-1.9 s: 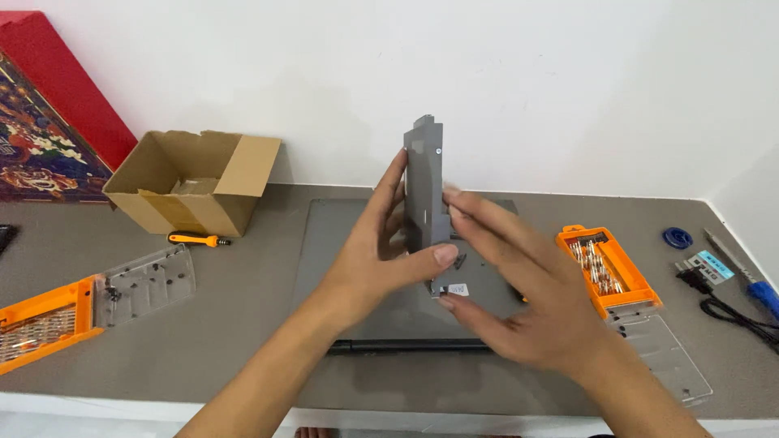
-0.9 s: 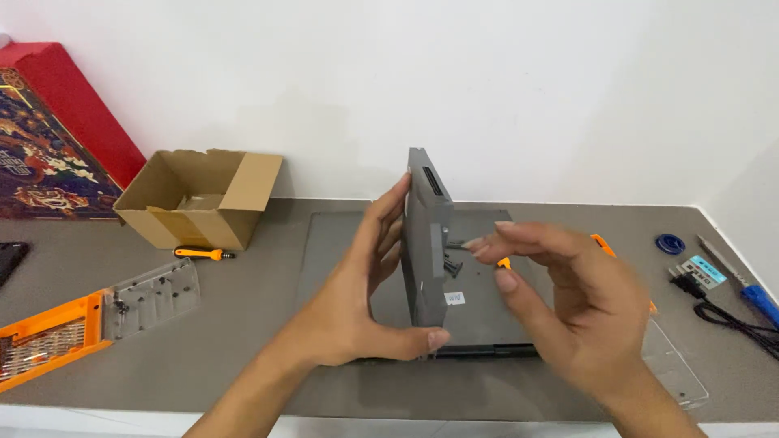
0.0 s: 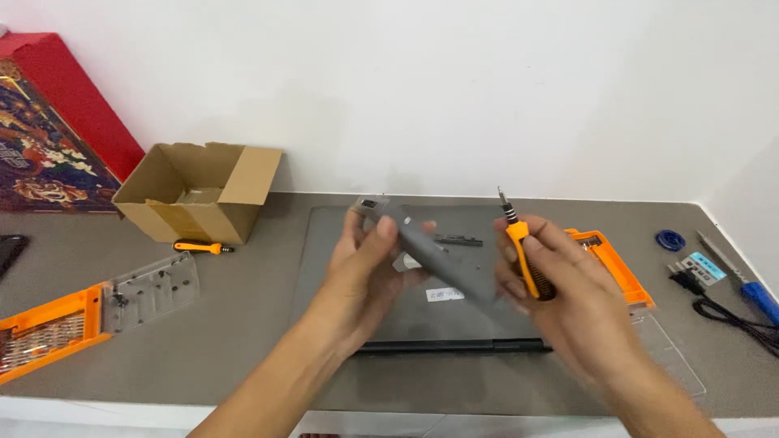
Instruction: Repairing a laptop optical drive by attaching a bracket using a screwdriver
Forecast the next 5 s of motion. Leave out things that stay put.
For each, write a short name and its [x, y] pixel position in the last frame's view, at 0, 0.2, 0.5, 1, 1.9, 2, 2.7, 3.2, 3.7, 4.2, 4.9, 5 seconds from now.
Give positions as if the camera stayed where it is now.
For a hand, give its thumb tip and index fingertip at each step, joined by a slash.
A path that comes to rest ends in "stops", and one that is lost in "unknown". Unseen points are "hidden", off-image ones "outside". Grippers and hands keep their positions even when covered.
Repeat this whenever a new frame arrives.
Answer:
silver laptop optical drive: [426, 252] [403, 232] [444, 239] [406, 189] [410, 179] [408, 174] [405, 179] [400, 183] [394, 195] [384, 186] [387, 196] [388, 195]
orange and black screwdriver: [523, 249] [533, 246] [541, 220] [473, 294] [470, 286] [470, 285] [462, 292] [473, 298] [470, 289] [455, 284] [447, 282] [447, 280]
left hand: [383, 226]/[385, 204] [373, 225]/[362, 206] [406, 208]/[398, 191] [377, 186]/[345, 161] [385, 183]/[347, 148] [387, 182]/[345, 145] [377, 177]/[343, 150] [373, 182]/[336, 157] [359, 184]/[338, 170] [351, 178]/[325, 159] [362, 191]/[333, 169] [363, 192]/[336, 169]
right hand: [529, 241]/[499, 225] [534, 235]/[513, 228] [547, 220]/[526, 203] [468, 299]/[444, 273] [476, 284]/[447, 276] [478, 280]/[447, 276] [469, 277]/[439, 294] [453, 297]/[453, 274] [453, 285]/[429, 254] [469, 269]/[489, 323] [455, 285]/[454, 279] [452, 286]/[454, 278]

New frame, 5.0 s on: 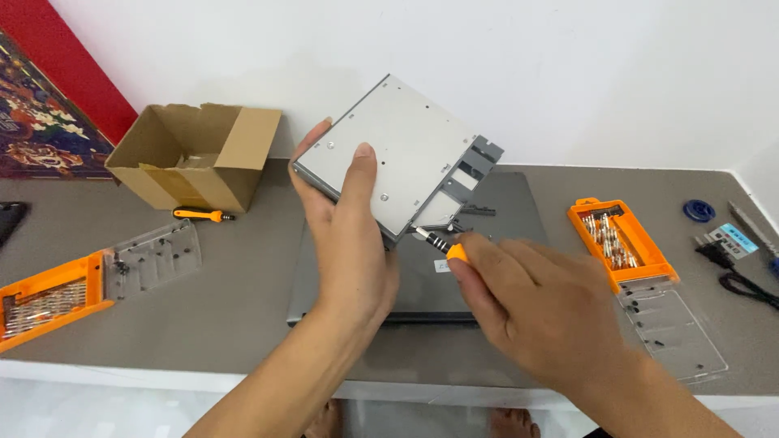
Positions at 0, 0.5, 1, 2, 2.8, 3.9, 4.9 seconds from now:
silver laptop optical drive: [394, 158] [385, 164] [386, 168] [382, 170] [391, 166] [330, 250] [378, 230]
orange and black screwdriver: [459, 254] [447, 258] [441, 258] [479, 273] [479, 261] [531, 240] [513, 236]
left hand: [365, 154]/[335, 128] [356, 159]/[329, 137] [354, 161]/[325, 140] [353, 160]/[322, 138] [357, 153]/[328, 130] [297, 218]/[286, 215] [163, 314]/[135, 228]
right hand: [464, 261]/[467, 252] [445, 267]/[451, 238] [444, 262]/[440, 239] [480, 253]/[435, 237] [461, 253]/[434, 241] [524, 249]/[530, 235] [503, 242]/[516, 216]

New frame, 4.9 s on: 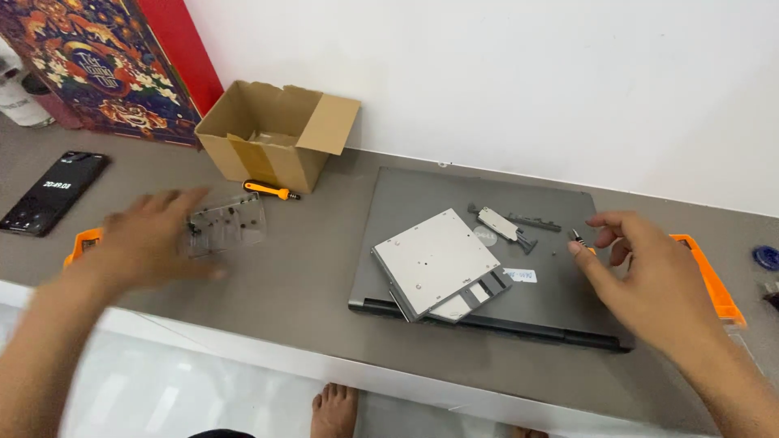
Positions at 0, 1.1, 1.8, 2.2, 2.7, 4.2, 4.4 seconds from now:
orange and black screwdriver: [585, 247] hidden [617, 250] [630, 248] stops
orange bit case with clear lid: [91, 247] [355, 231] [478, 253] [495, 257] [471, 249] [463, 237] [461, 239]
left hand: [230, 272]/[214, 187] [397, 268]/[366, 195] [549, 316]/[508, 250] [474, 325]/[473, 226] [440, 306]/[439, 250] [430, 291]/[440, 231] [429, 289]/[437, 232]
right hand: [577, 251]/[591, 228] [591, 242]/[586, 225] [612, 265]/[605, 245] [600, 279]/[595, 251] [558, 273]/[550, 244] [483, 297]/[479, 266] [483, 295]/[478, 269]

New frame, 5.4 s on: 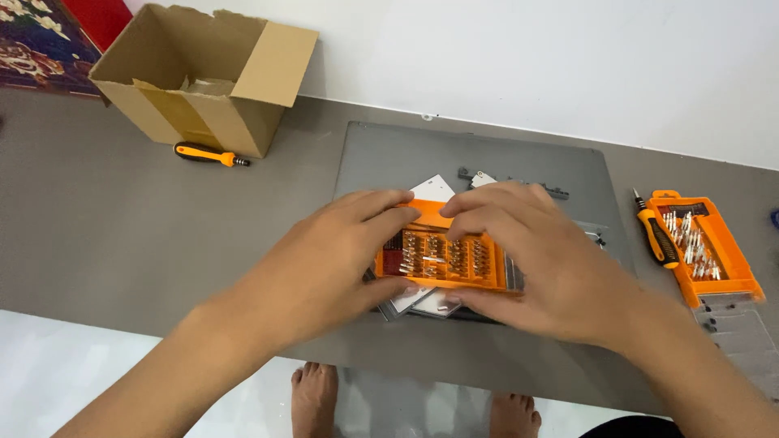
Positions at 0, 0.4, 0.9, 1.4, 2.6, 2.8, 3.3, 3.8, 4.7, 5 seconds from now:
orange bit case with clear lid: [441, 248] [445, 249] [442, 251] [438, 249] [436, 248] [439, 249] [449, 253] [461, 265] [507, 276] [547, 276]
small silver screwdriver bit: hidden hidden hidden hidden hidden hidden hidden [493, 224] [693, 186] [654, 197]
left hand: [411, 286]/[420, 216] [411, 288]/[421, 218] [410, 288]/[423, 218] [408, 289]/[418, 209] [406, 286]/[419, 218] [416, 286]/[426, 220] [408, 287]/[421, 223] [413, 289]/[423, 229] [492, 321]/[504, 208] [497, 310]/[501, 203]
right hand: [448, 302]/[450, 240] [448, 302]/[447, 261] [447, 307]/[439, 243] [436, 305]/[433, 225] [423, 300]/[431, 239] [442, 261]/[431, 229] [450, 222]/[443, 224] [491, 246]/[489, 227] [719, 183]/[726, 175] [696, 204]/[706, 198]

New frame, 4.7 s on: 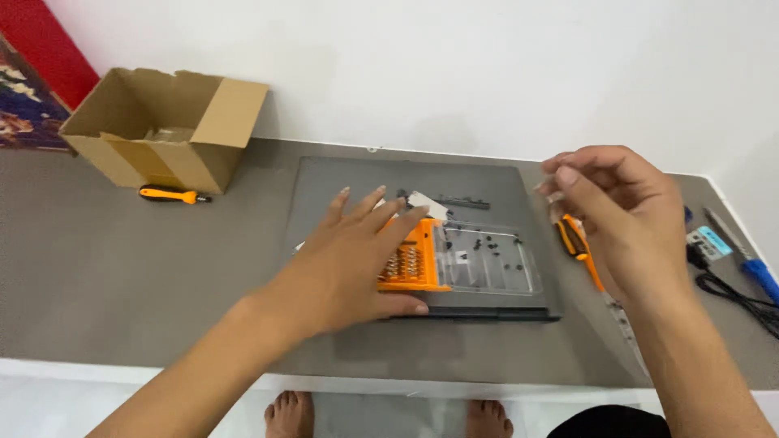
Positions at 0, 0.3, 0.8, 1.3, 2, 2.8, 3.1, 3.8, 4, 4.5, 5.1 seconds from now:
orange and black screwdriver: [173, 195] [173, 195] [173, 195] [173, 195] [173, 195] [173, 195] [173, 195] [292, 156] [463, 221] [466, 241] [480, 222]
orange bit case with clear lid: [399, 257] [421, 252] [279, 241] [196, 277] [148, 287] [129, 270] [119, 281] stops
small silver screwdriver bit: [543, 184] [526, 195] [502, 210] [484, 222] [489, 218] [494, 218] [503, 213] [524, 216] [507, 216] [511, 219] [527, 189]
left hand: [421, 312]/[422, 216] [422, 301]/[420, 212] [300, 290]/[284, 198] [233, 324]/[238, 228] [196, 317]/[210, 255] [163, 304]/[180, 247] [177, 268]/[186, 219] [278, 176]/[295, 152] [463, 229]/[477, 215] [504, 229]/[517, 230] [485, 239]/[475, 192]
right hand: [558, 180]/[561, 173] [571, 201]/[579, 196] [539, 221]/[537, 214] [477, 231]/[471, 210] [487, 224]/[480, 207] [490, 227]/[486, 210] [507, 222]/[500, 214] [536, 219]/[534, 210] [525, 217]/[524, 207] [528, 214]/[519, 209] [498, 225]/[490, 208]

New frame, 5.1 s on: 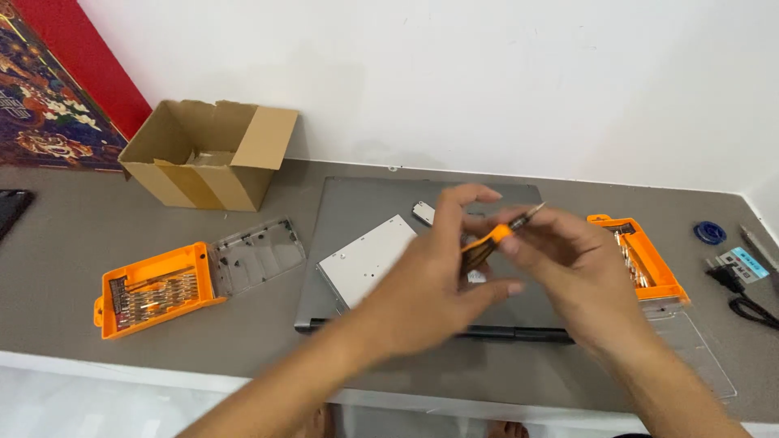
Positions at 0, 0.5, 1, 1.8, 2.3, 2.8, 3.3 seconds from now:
silver laptop optical drive: [369, 262] [369, 262] [369, 262] [369, 262] [369, 262] [369, 262] [399, 276]
orange and black screwdriver: [491, 240] [530, 231] [527, 234] [541, 235] [543, 236] [549, 238] [526, 257]
small silver screwdriver bit: [536, 209] [586, 192] [580, 195] [594, 192] [596, 193] [525, 205] [491, 233]
small silver screwdriver bit: hidden hidden hidden [362, 176] [422, 183] hidden hidden
left hand: [494, 257]/[485, 212] [281, 214]/[303, 203] [299, 197]/[295, 199] [360, 191]/[359, 179] [406, 193]/[405, 187] [394, 248]/[369, 210] [399, 297]/[343, 257]
right hand: [508, 243]/[501, 226] [554, 232]/[551, 210] [549, 234]/[547, 214] [563, 231]/[557, 210] [565, 232]/[558, 210] [550, 232]/[523, 217] [517, 267]/[498, 247]

